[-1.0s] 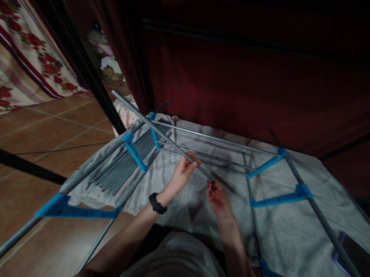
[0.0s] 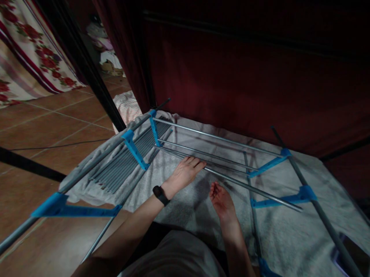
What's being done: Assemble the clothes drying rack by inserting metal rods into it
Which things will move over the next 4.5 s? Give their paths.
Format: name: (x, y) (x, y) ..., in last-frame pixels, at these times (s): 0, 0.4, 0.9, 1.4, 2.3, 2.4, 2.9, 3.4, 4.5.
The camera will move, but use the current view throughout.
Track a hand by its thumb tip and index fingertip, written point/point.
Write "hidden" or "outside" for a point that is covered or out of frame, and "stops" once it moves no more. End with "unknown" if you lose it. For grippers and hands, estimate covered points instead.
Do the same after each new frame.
gray metal rod: (223, 176) (196, 171) (195, 173) (195, 175) (198, 175) stops
left hand: (195, 169)/(205, 165) (191, 172)/(197, 170) (189, 176)/(197, 172) (187, 176)/(195, 166) (183, 179)/(195, 172) (183, 179)/(195, 172) (182, 176)/(190, 170) (180, 173)/(186, 168) (184, 172)/(187, 168)
right hand: (215, 186)/(217, 184) (214, 186)/(215, 184) (221, 183)/(220, 183) (223, 185)/(224, 184) (227, 184)/(228, 182) (227, 184)/(229, 183) (231, 185)/(234, 187) stops

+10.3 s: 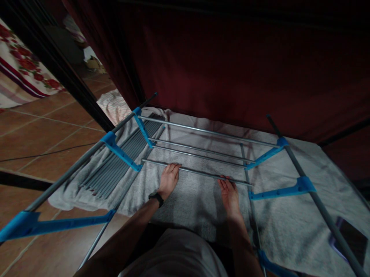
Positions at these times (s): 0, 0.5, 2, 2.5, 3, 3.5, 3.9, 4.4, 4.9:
gray metal rod: (197, 172) (197, 172) (197, 171) (198, 171) (196, 170) (193, 169) (192, 173) (195, 180) (192, 177)
left hand: (177, 171)/(183, 166) (177, 171)/(182, 167) (161, 164)/(155, 156) (154, 162)/(149, 157) (151, 156)/(145, 153) (146, 150)/(141, 147) (147, 149)/(142, 146) (153, 152)/(149, 150) (155, 147)/(154, 145)
right hand: (226, 181)/(228, 180) (226, 181)/(228, 181) (229, 181)/(230, 182) (229, 182)/(230, 183) (228, 181)/(229, 181) (235, 186)/(234, 185) (237, 198)/(236, 197) (253, 211)/(248, 209) (249, 212)/(248, 211)

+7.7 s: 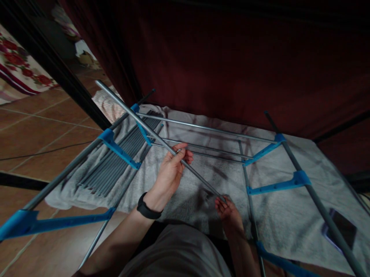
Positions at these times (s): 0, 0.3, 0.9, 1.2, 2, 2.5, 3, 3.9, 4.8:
gray metal rod: (175, 154) (171, 148) (173, 140) (183, 136) (193, 135) (212, 124) (220, 126) (201, 170) (187, 182)
left hand: (186, 150)/(186, 147) (192, 154)/(191, 150) (201, 163)/(199, 159) (204, 172)/(204, 169) (205, 188)/(206, 186) (197, 185)/(199, 184) (172, 174)/(173, 176) (155, 183)/(164, 177) (145, 184)/(156, 177)

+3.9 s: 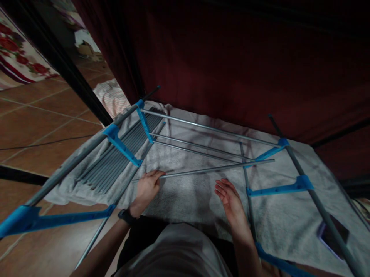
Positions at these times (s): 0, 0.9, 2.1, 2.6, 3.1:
gray metal rod: (202, 170) (189, 182) (172, 176) (177, 175) (186, 175)
left hand: (156, 181)/(166, 175) (147, 182)/(158, 175) unknown
right hand: (223, 186)/(223, 182) (234, 184)/(235, 182) (226, 196)/(230, 194) (240, 197)/(240, 197) (238, 198)/(238, 201)

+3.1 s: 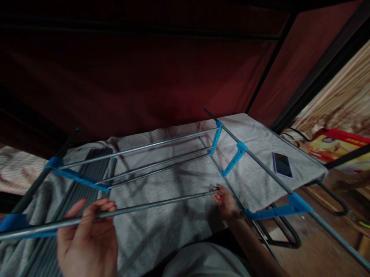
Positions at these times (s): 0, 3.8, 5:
gray metal rod: (156, 204) (142, 205) (124, 204)
left hand: (102, 202)/(88, 198) (117, 204)/(112, 201) (140, 196)/(138, 194)

